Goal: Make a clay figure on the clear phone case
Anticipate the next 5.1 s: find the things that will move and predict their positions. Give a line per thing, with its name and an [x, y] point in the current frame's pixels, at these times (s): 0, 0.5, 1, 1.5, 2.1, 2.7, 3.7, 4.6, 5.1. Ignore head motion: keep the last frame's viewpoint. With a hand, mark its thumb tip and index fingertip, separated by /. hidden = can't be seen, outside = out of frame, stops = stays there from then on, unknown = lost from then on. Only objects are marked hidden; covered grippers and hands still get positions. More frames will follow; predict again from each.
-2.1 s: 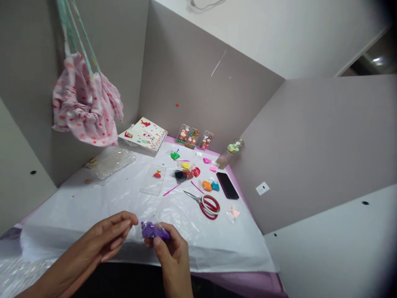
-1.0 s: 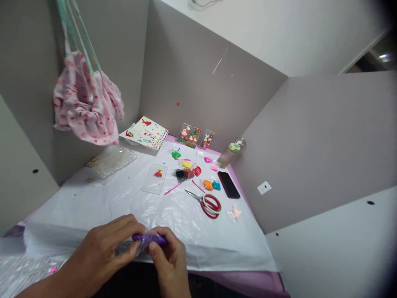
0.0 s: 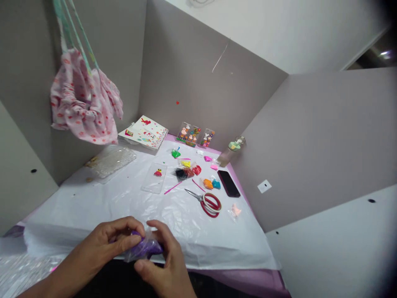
small plastic bag of purple clay: [146, 247] [148, 245] [146, 283] [155, 247] [160, 247] [153, 249] [142, 254] [150, 248] [144, 259]
small piece of purple clay: [133, 235] [116, 242] [135, 222] [120, 237] hidden hidden hidden hidden [117, 236]
left hand: [142, 234]/[141, 239] [142, 232]/[143, 233] [139, 218]/[136, 224] [137, 216]/[140, 223] [147, 242]/[154, 241] [145, 240]/[151, 244] unknown
right hand: [134, 261]/[144, 229] [136, 256]/[141, 232] [129, 278]/[119, 287] [161, 226]/[150, 238] [169, 223]/[154, 231] [161, 225]/[157, 241] [153, 237]/[150, 247] [164, 229]/[157, 237] [150, 244]/[143, 236]

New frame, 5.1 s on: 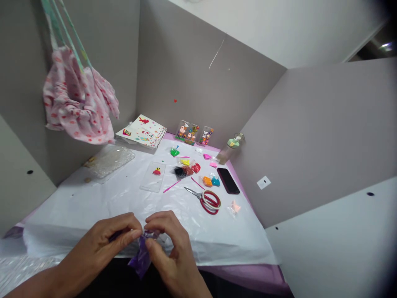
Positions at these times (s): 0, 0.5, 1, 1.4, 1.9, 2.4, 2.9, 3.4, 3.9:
small plastic bag of purple clay: [141, 257] [130, 259] [121, 260] [121, 259] [122, 259] [135, 242] [138, 240] [155, 216] [141, 223]
small piece of purple clay: [115, 235] [112, 236] [114, 234] [114, 232] [115, 231] [117, 232] [123, 225] [132, 204] [117, 210]
left hand: [140, 231]/[134, 247] [136, 229]/[130, 245] [137, 224]/[130, 241] [138, 223]/[131, 238] [138, 220]/[130, 236] [145, 228]/[143, 232] [143, 216]/[141, 226] [136, 203]/[138, 198] [132, 207]/[137, 210]
right hand: [147, 243]/[140, 234] [141, 247]/[135, 241] [133, 252]/[127, 246] [130, 253]/[121, 244] [133, 252]/[131, 242] [149, 234]/[147, 224] [153, 222]/[148, 232] [166, 207]/[164, 211] [150, 213]/[143, 216]

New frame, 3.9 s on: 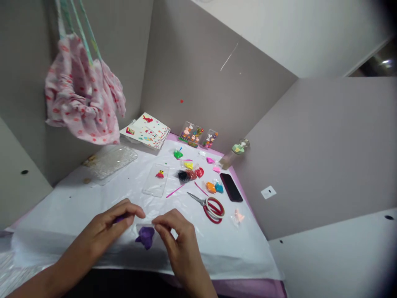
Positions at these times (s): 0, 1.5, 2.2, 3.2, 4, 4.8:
small plastic bag of purple clay: [145, 236] [142, 211] [144, 216] [147, 226] [155, 223] [157, 224]
small piece of purple clay: [119, 219] hidden [114, 223] hidden [110, 204] hidden
left hand: [137, 217]/[141, 220] [135, 229]/[134, 230] [131, 218]/[125, 222] [135, 225]/[141, 224] [116, 204]/[117, 198] unknown
right hand: [156, 224]/[148, 227] [140, 224]/[134, 231] [150, 221]/[151, 217] [146, 226]/[142, 228] [155, 220]/[158, 217] [157, 219]/[158, 218]

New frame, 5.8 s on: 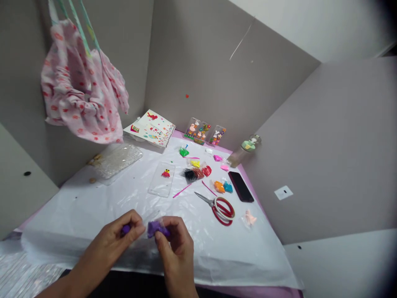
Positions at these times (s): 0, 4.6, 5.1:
small plastic bag of purple clay: [158, 229] [218, 171] [218, 171]

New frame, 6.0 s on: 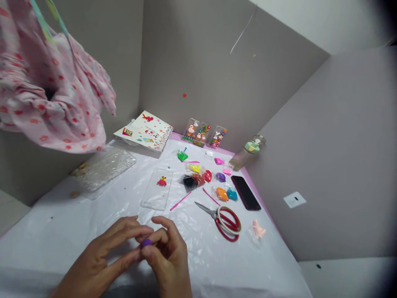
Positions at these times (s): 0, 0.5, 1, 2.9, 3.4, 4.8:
small piece of purple clay: [146, 244] [137, 236] [139, 239] [135, 242] [134, 243] [146, 227]
red-handled scissors: [218, 217] [218, 217] [218, 217] hidden [163, 283] [194, 228]
thin roll of white tape: [228, 221] [226, 218] [229, 214] [217, 208] stops
left hand: [139, 249]/[146, 235] [134, 241]/[134, 231] [134, 245]/[135, 234] [130, 248]/[139, 241] [133, 245]/[139, 241] [144, 230]/[147, 216]
right hand: [139, 249]/[150, 223] [226, 225]/[218, 215] [229, 218]/[221, 216] unknown

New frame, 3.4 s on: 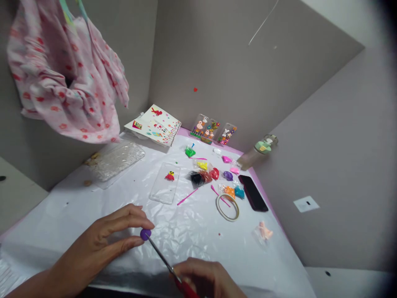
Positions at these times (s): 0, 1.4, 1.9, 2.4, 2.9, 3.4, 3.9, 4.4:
small piece of purple clay: [145, 234] [157, 220] [161, 214] [162, 209] [159, 209] [157, 213] [157, 214] [158, 216]
red-handled scissors: [175, 276] [210, 225] stops
left hand: [144, 236]/[149, 233] [155, 222]/[158, 209] [160, 216]/[162, 212] [161, 212]/[160, 207] [160, 216]/[162, 205] [157, 217]/[159, 211] [154, 217]/[158, 213] [151, 219]/[159, 217]
right hand: outside/[168, 290] [165, 245]/[169, 223] [162, 218]/[158, 211] [168, 213]/[164, 212] [168, 215]/[160, 212] [167, 219]/[159, 215] stops

